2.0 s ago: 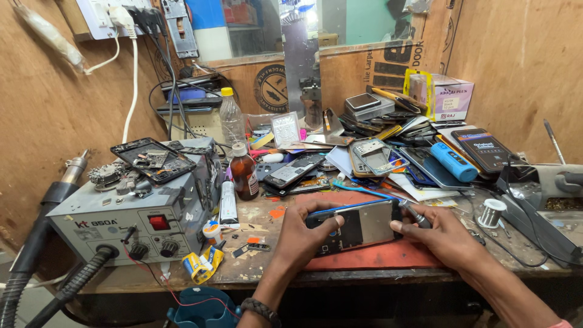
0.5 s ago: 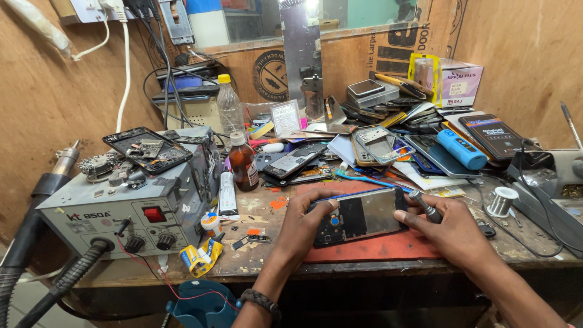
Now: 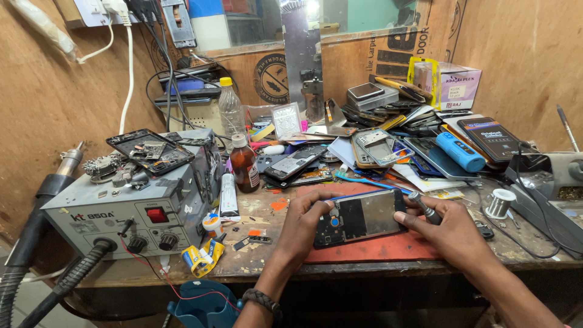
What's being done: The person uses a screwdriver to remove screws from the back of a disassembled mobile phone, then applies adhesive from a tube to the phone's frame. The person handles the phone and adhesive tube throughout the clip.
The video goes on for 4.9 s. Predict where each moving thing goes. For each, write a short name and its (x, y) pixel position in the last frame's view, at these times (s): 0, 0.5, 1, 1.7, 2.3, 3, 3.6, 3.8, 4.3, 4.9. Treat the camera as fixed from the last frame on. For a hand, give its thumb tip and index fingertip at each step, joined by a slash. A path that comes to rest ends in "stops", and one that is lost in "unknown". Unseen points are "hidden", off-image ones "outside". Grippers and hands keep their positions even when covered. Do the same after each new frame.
blue smartphone with back cover removed: (358, 218) (359, 218) (359, 218) (368, 224) (355, 227) stops
small silver precision screwdriver: (426, 210) (429, 208) (429, 208) (426, 213) (435, 187) (311, 186) (309, 184) (343, 173) (355, 189) (353, 190)
left hand: (330, 204)/(342, 202) (336, 210)/(343, 201) (339, 207)/(341, 202) (361, 245)/(342, 206) (269, 186)/(280, 179) (238, 200)/(250, 192) (258, 194)/(270, 189) (306, 205)/(308, 203) (343, 237)/(327, 216) (342, 238)/(329, 217)
right hand: (398, 216)/(402, 217) (399, 218)/(404, 217) (398, 217)/(405, 217) (396, 218)/(402, 216) (434, 204)/(432, 185) (309, 188)/(320, 155) (307, 187)/(324, 154) (345, 171)/(358, 151) (354, 185)/(367, 162) (348, 187)/(360, 161)

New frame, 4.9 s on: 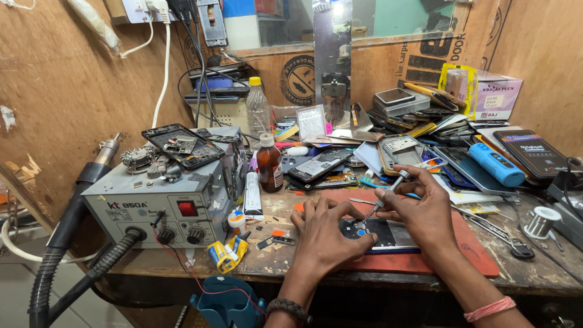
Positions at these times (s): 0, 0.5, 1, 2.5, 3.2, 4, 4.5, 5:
small silver precision screwdriver: (383, 197) (384, 198) (384, 198) (373, 198) (368, 201) (371, 202) (374, 202) (367, 203)
left hand: (371, 245)/(357, 222) (371, 246)/(357, 223) (371, 246)/(359, 222) (372, 244)/(357, 222) (350, 226)/(358, 222) (344, 222)/(353, 212) (346, 220)/(354, 217) (351, 218)/(357, 220)
right hand: (380, 193)/(393, 167) (379, 192)/(396, 171) (380, 192)/(396, 171) (359, 194)/(369, 170) (358, 190)/(354, 161) (360, 195)/(360, 165) (364, 195)/(360, 155) (354, 199)/(344, 165)

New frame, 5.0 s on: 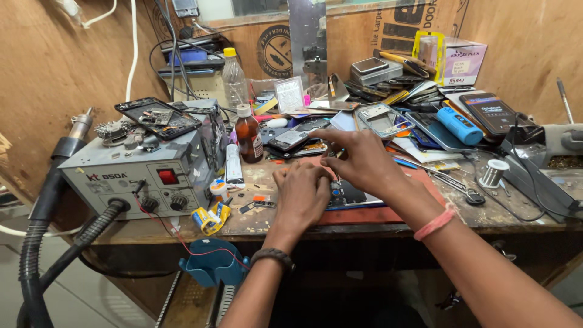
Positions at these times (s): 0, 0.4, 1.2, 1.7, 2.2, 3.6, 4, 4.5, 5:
blue smartphone with back cover removed: (355, 194) (355, 193) (355, 193) (355, 193) (362, 194) (362, 194) (361, 191) (361, 182) (356, 182)
small silver precision screwdriver: (336, 164) (337, 160) (341, 161) (375, 151) (388, 153) (389, 153) (405, 146) (407, 147) (383, 152)
left hand: (324, 180)/(330, 182) (315, 166)/(322, 161) (304, 164)/(313, 162) (323, 174)/(329, 169) (337, 185)/(334, 180) (333, 171)/(324, 168) (338, 215)/(323, 178) (338, 200)/(336, 159) (335, 169)/(339, 157)
right hand: (325, 161)/(314, 130) (331, 153)/(323, 124) (332, 153)/(331, 128) (373, 141)/(382, 120) (391, 142)/(401, 130) (390, 143)/(400, 132) (413, 136)/(432, 119) (385, 140)/(398, 136) (359, 169)/(367, 148)

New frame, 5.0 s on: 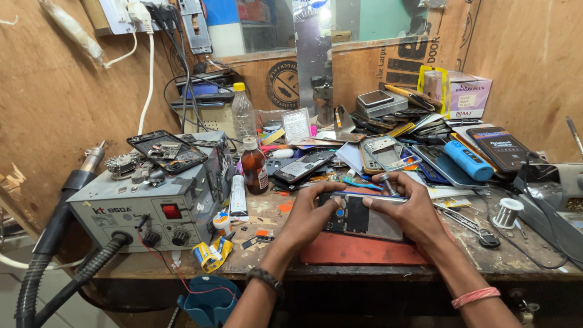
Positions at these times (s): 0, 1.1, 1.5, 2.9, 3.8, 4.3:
small silver precision screwdriver: (390, 187) (387, 190) (386, 191) (387, 191) (417, 176) (389, 183)
left hand: (340, 203)/(345, 190) (333, 204)/(340, 199) (331, 208)/(339, 201) (328, 213)/(334, 193) (341, 243)/(336, 209) (340, 245)/(336, 209)
right hand: (366, 204)/(373, 182) (364, 209)/(368, 188) (366, 200)/(366, 192) (365, 206)/(367, 190) (414, 169)/(405, 153) (378, 193)/(377, 171)

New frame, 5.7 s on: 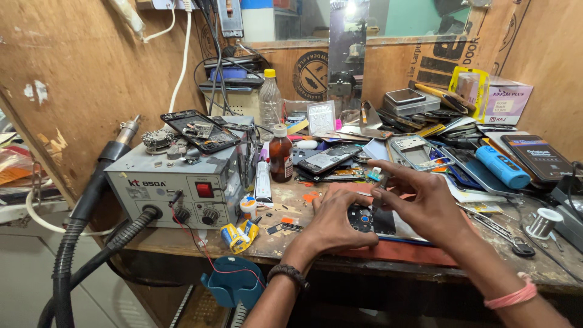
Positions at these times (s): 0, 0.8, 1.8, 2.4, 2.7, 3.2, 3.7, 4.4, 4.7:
small silver precision screwdriver: (378, 193) (383, 189) (383, 193) (381, 196) (383, 198) (385, 196) (386, 193) (399, 188) (444, 188)
right hand: (376, 196)/(369, 163) (377, 199)/(379, 153) (380, 200)/(380, 153) (389, 199)/(380, 156) (385, 201)/(382, 156) (389, 197)/(385, 155) (384, 202)/(388, 156) (400, 191)/(414, 153) (425, 195)/(432, 175)

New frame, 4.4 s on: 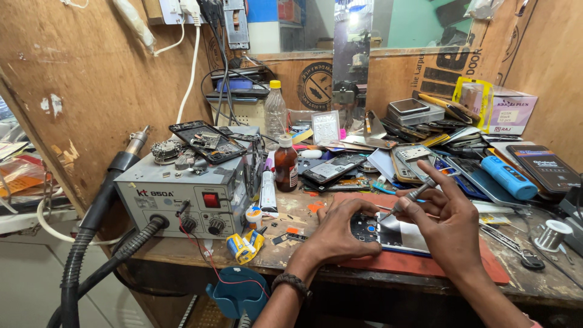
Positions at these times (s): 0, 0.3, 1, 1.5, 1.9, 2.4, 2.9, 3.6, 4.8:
blue smartphone with back cover removed: (396, 231) (400, 231) (403, 234) (404, 234) (409, 238) (404, 238) (400, 213) (417, 204) (414, 224)
small silver precision screwdriver: (406, 200) (451, 200) (455, 230) (452, 238) (442, 240) (431, 234) (446, 242) (470, 255) (459, 213)
left hand: (376, 252)/(374, 213) (378, 250)/(375, 210) (378, 250)/(375, 213) (376, 252)/(375, 208) (382, 256)/(374, 211) (377, 252)/(369, 215) (374, 215)/(365, 196) (390, 195)/(380, 191) (374, 233)/(376, 213)
right hand: (407, 203)/(421, 165) (432, 206)/(439, 186) (424, 264)/(425, 217) (414, 261)/(419, 215) (420, 266)/(425, 220) (416, 264)/(422, 224) (424, 205)/(439, 231) (451, 183)/(432, 232) (438, 251)/(432, 219)

